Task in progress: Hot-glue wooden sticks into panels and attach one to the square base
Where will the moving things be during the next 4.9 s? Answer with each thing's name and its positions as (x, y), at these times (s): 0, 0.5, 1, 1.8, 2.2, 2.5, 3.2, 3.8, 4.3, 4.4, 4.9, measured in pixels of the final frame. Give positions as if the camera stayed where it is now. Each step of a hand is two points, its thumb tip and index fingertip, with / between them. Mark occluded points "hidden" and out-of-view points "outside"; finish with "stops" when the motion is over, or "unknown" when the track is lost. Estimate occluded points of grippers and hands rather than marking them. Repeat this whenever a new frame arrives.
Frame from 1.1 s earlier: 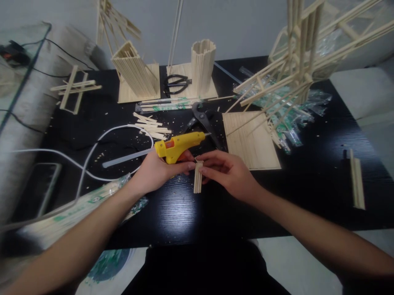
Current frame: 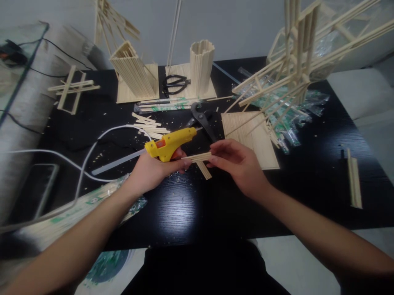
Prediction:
yellow hot glue gun: (169, 144) (167, 143) (170, 146) (167, 142) (165, 141) (167, 142) (167, 143) (167, 142) (166, 141) (165, 141) (161, 138)
left hand: (192, 162)/(179, 159) (191, 162)/(177, 158) (191, 164)/(178, 161) (191, 159)/(180, 155) (186, 154)/(180, 157) (190, 159)/(180, 158) (188, 161)/(178, 158) (191, 161)/(178, 157) (189, 161)/(177, 158) (189, 161)/(177, 157) (185, 159)/(172, 153)
right hand: (209, 160)/(213, 151) (221, 143)/(221, 150) (211, 155)/(215, 155) (206, 160)/(209, 166) (208, 158)/(210, 164) (207, 158)/(209, 164) (209, 159)/(211, 165) (207, 160)/(209, 167) (207, 160)/(208, 166) (206, 160)/(208, 166) (212, 153)/(212, 160)

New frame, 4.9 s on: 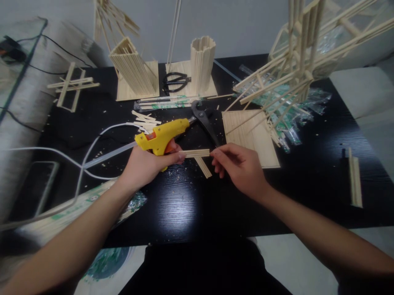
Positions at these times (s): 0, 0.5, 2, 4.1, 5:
yellow hot glue gun: (161, 136) (147, 130) (159, 136) (163, 138) (173, 147)
narrow panel of wooden sticks: (196, 153) (186, 145) (191, 154) (190, 154) (195, 163)
short flat wooden strip: (203, 167) (201, 161) (209, 158) (208, 158) (209, 149)
left hand: (185, 157)/(172, 151) (176, 149)/(162, 143) (181, 155)/(169, 150) (181, 155)/(173, 153) (187, 163)/(182, 163)
right hand: (212, 151)/(213, 158) (210, 163)/(204, 166) (223, 143)/(222, 153) (208, 159)/(215, 162) (203, 165)/(198, 163)

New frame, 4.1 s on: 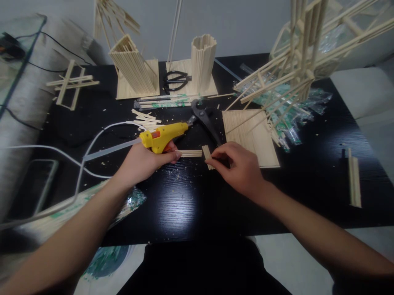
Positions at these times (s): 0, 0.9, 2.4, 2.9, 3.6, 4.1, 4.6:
yellow hot glue gun: (163, 137) (173, 146) (158, 153) stops
narrow panel of wooden sticks: (190, 153) (195, 162) stops
short flat wooden strip: (208, 157) (207, 148) stops
left hand: (181, 154)/(172, 152) (187, 163)/(181, 162) (159, 160)/(155, 163) (160, 162)/(153, 164) stops
right hand: (207, 158)/(215, 161) (203, 164)/(198, 162) (206, 163)/(200, 168) (207, 164)/(200, 168) (206, 166)/(197, 168) (202, 165)/(195, 167) (200, 163)/(197, 164)

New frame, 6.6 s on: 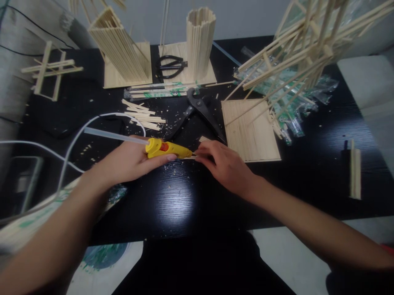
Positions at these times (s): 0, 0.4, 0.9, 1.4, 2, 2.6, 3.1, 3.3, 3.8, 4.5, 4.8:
yellow hot glue gun: (167, 149) (169, 149) (171, 150) (171, 150) (154, 148) (140, 129) (153, 131) (164, 137) (176, 140) stops
left hand: (174, 158)/(162, 163) (173, 159)/(162, 163) (176, 158)/(166, 161) (175, 160)/(163, 161) (157, 158)/(143, 163) (149, 137)/(144, 138) (157, 138)/(151, 136) (171, 150)/(164, 141) (178, 153)/(176, 147) (180, 154)/(177, 148) (179, 154)/(177, 150)
right hand: (199, 156)/(196, 152) (203, 158)/(198, 150) (204, 158)/(201, 149) (205, 157)/(201, 149) (204, 157)/(203, 150) (204, 157)/(203, 151) (204, 157)/(202, 152) (204, 157)/(201, 152) (202, 157)/(197, 161) stops

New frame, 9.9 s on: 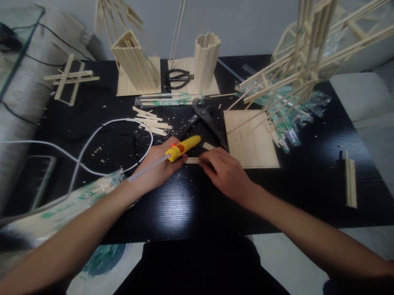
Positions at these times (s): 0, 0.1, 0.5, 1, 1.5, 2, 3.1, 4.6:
yellow hot glue gun: (183, 148) (183, 148) (183, 148) (183, 148) (183, 148) (183, 148) (182, 148) (98, 111)
left hand: (183, 157)/(180, 154) (184, 158)/(181, 154) (184, 157)/(180, 154) (184, 157)/(180, 154) (184, 157)/(181, 154) (184, 158)/(181, 154) (185, 159)/(182, 153) (111, 102)/(119, 112)
right hand: (203, 161)/(198, 164) (202, 161)/(198, 164) (202, 161)/(199, 165) (203, 161)/(200, 166) (202, 161)/(200, 166) (202, 161)/(199, 166) (202, 161)/(199, 167) (163, 133)/(162, 126)

